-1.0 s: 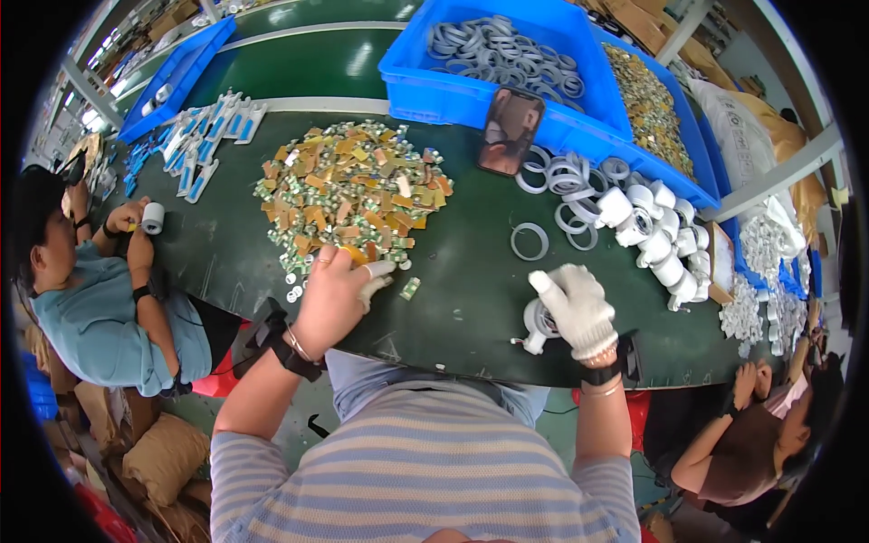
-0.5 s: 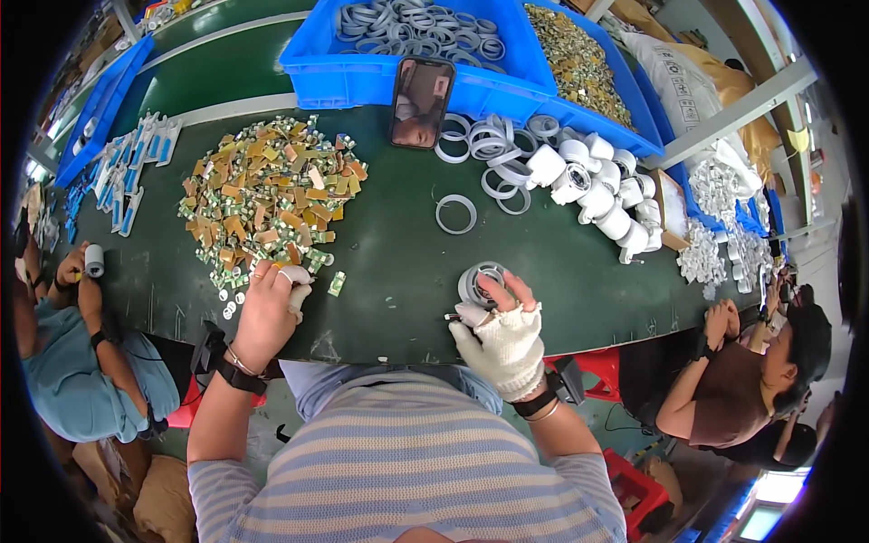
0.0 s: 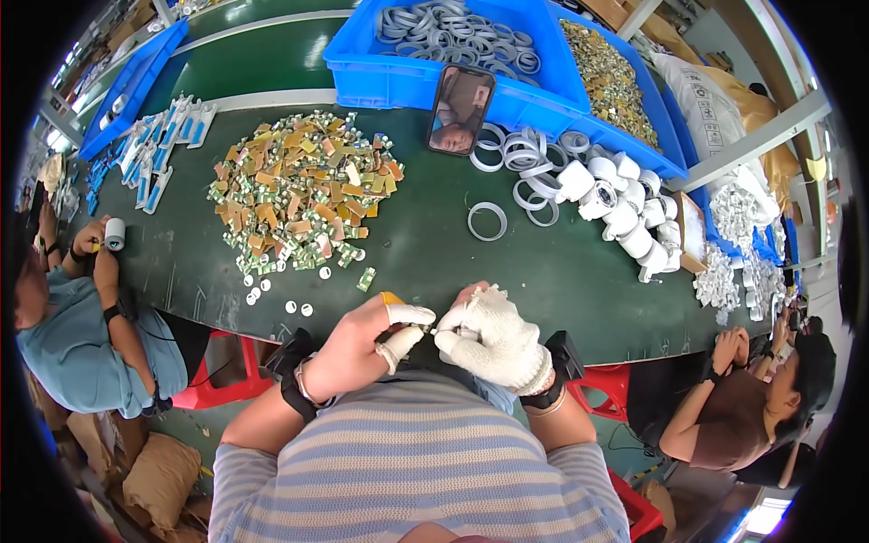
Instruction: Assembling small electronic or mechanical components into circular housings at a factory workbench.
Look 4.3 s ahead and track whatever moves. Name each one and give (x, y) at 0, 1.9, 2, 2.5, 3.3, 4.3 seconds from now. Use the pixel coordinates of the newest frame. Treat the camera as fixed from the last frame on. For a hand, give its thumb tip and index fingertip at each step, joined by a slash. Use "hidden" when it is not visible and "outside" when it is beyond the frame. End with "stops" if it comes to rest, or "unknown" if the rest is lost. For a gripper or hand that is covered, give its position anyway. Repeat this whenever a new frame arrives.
white cylindrical housing: (462, 318) (216, 243) (176, 212) (113, 230) stops
white cylindrical housing: hidden hidden hidden (607, 263) (377, 313) (393, 318)
gray plastic ring: (486, 220) (486, 220) (486, 220) (486, 220) (464, 250) (427, 303)
left hand: (414, 336)/(427, 317) (197, 245)/(193, 231) (173, 230)/(163, 205) (367, 312)/(353, 255) (383, 345)/(374, 276) (392, 353)/(417, 309)
right hand: (447, 334)/(450, 331) (461, 329)/(461, 307) (475, 300)/(476, 281) (590, 274)/(628, 244) (478, 284)/(477, 279) (481, 315)/(475, 303)

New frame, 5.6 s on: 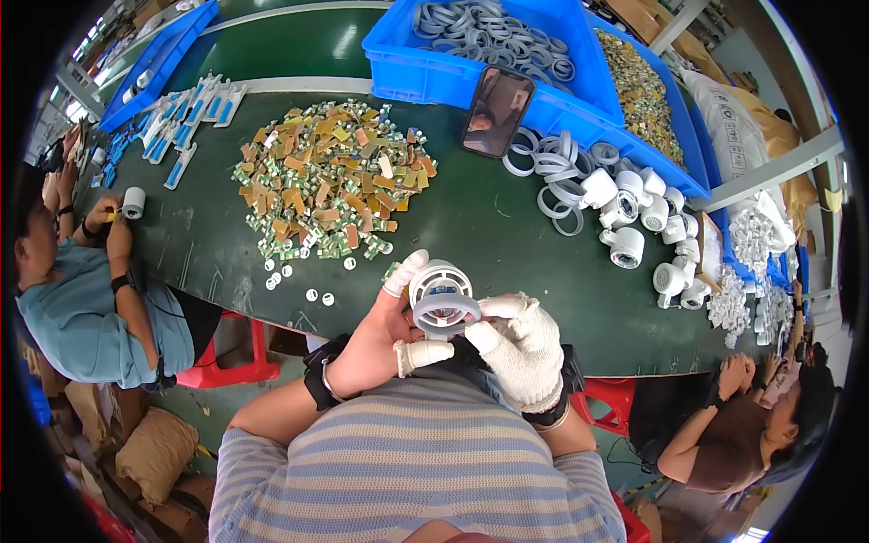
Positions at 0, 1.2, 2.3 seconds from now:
white cylindrical housing: (440, 289) (512, 298) (474, 338)
gray plastic ring: (447, 315) (512, 288) hidden
small green circuit board: (390, 270) hidden (441, 325)
left hand: (443, 360)/(420, 253) (387, 282)/(402, 257) (435, 341)/(439, 317)
right hand: (470, 334)/(476, 313) (518, 281)/(526, 271) (466, 333)/(472, 324)

